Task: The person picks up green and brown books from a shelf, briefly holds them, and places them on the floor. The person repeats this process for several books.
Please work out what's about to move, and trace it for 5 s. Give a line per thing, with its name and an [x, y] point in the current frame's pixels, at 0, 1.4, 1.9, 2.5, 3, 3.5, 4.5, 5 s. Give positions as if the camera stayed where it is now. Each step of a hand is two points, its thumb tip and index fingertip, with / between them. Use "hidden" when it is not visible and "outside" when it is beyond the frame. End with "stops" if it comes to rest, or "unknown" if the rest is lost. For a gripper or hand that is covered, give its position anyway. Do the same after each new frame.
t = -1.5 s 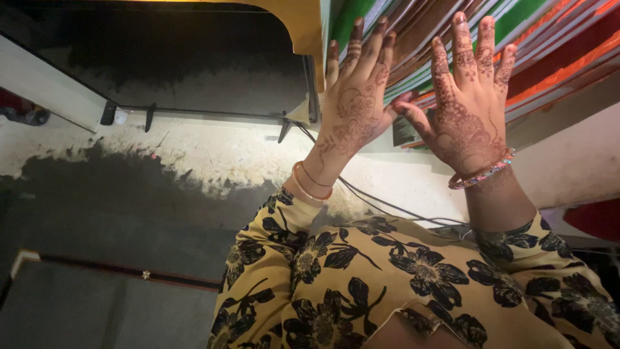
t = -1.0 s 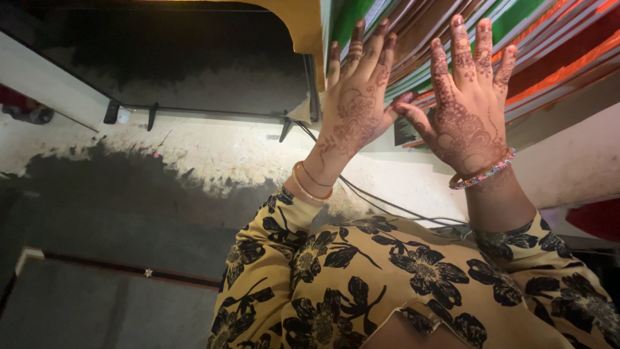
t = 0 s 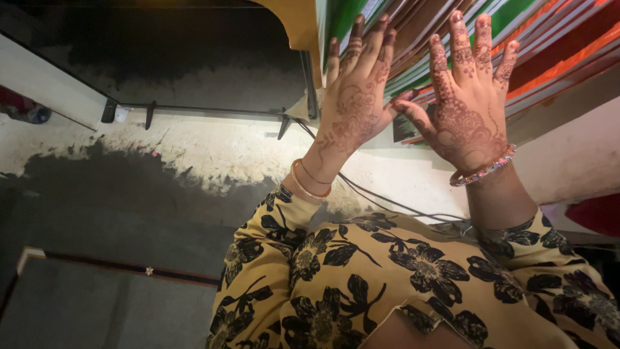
green book with hazy landscape cover: hidden outside outside outside outside outside [459, 24] [507, 36]
left hand: [413, 99]/[387, 27] [399, 29]/outside [393, 12]/outside [386, 41]/outside [404, 67]/[406, 29] [424, 83]/[425, 42] [429, 36]/outside [425, 39]/outside
right hand: [395, 108]/[432, 37] [413, 26]/outside [424, 35]/outside [447, 47]/outside [441, 50]/outside [431, 44]/outside [564, 9]/outside outside

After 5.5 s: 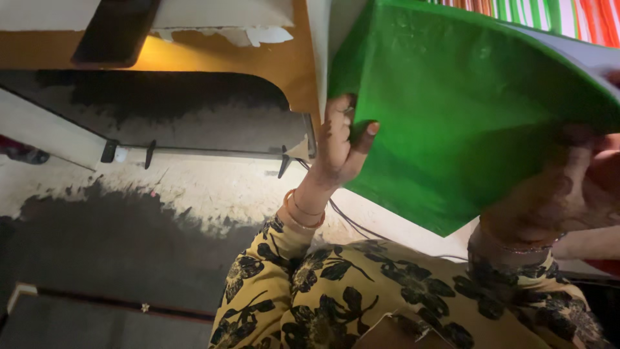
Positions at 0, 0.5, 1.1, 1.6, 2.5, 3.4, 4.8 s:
green book with hazy landscape cover: [465, 111] [444, 121] [461, 113] [467, 167] [355, 166] [213, 171] [255, 217]
left hand: [373, 127]/[362, 99] [366, 136]/[354, 112] [346, 120]/[336, 98] [342, 116]/[332, 93] [315, 146]/[307, 120] [211, 176]/[199, 168] [260, 237]/[255, 239]
right hand: [568, 157]/[572, 112] [566, 136]/[574, 129] [495, 117]/[552, 74] [474, 147]/[519, 89] [421, 143]/[440, 95] [274, 150]/[272, 117] [274, 205]/[266, 187]

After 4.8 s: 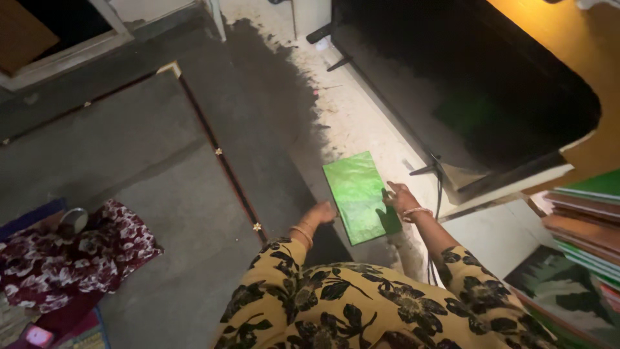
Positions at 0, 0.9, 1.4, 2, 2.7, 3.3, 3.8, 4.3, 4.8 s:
green book with hazy landscape cover: [361, 198] [368, 217] stops
green book with donut cover: hidden outside outside outside outside outside [600, 167] [419, 126] [369, 148]
left hand: [342, 210]/[333, 206] [616, 178]/outside outside outside outside outside [506, 123]/[488, 117] [380, 112]/[367, 116] [345, 144]/[334, 146]
right hand: [379, 198]/[383, 176] outside outside outside outside outside [606, 174]/outside [450, 137]/[472, 104] [396, 157]/[404, 133]

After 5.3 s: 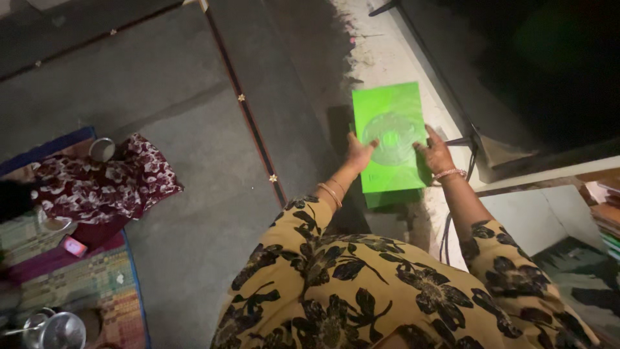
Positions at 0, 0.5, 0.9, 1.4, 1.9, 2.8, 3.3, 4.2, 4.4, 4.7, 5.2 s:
green book with donut cover: [391, 138] [385, 149] [375, 145] [375, 145] [375, 145] [375, 145] [375, 145] [375, 145] hidden hidden hidden
green book with mountain cover: outside outside outside outside outside outside outside [419, 135] [395, 151] [387, 143] [387, 122]
left hand: [380, 136]/[354, 126] [388, 174]/[380, 157] [578, 201]/[602, 192] outside outside outside outside [393, 145]/[378, 128] [382, 162]/[373, 144] [371, 162]/[370, 147] [366, 168]/[361, 149]
right hand: [412, 143]/[424, 119] [403, 172]/[407, 152] outside outside outside outside outside [445, 157]/[446, 149] [422, 153]/[426, 146] [408, 151]/[415, 140] [414, 154]/[422, 141]

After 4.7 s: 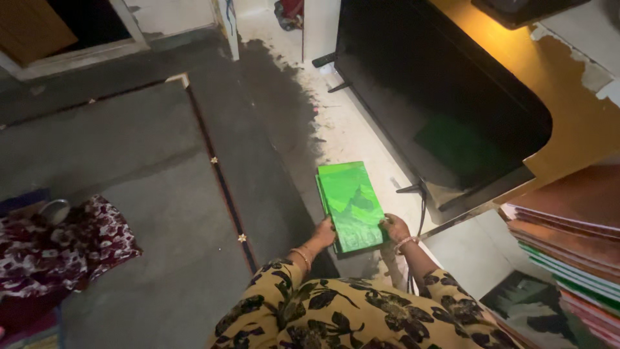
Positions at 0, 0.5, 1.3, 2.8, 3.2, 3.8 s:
green book with mountain cover: [352, 207] [352, 191] [349, 196] stops
brown Biology book: [573, 197] [573, 197] [573, 197] outside outside outside
left hand: [341, 226]/[339, 213] [339, 233]/[333, 216] [475, 206]/[488, 190] [585, 232]/[592, 185] [573, 243]/[591, 225] [518, 221]/[529, 202]
right hand: [370, 213]/[376, 204] [379, 218]/[385, 207] [503, 205]/[565, 196] outside outside outside

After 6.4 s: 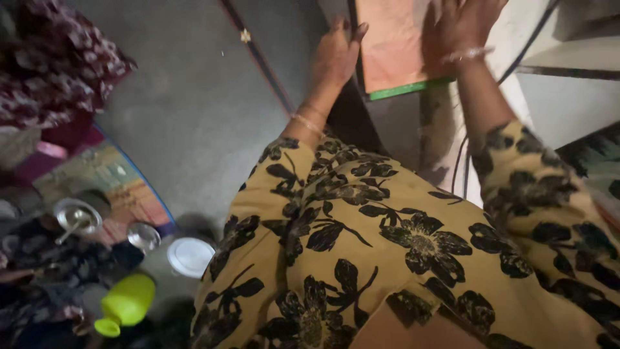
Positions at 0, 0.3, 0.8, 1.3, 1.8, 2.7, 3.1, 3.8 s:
brown Biology book: [402, 34] [389, 31] stops
left hand: [368, 25]/[349, 24] [441, 18]/[428, 17] outside outside unknown

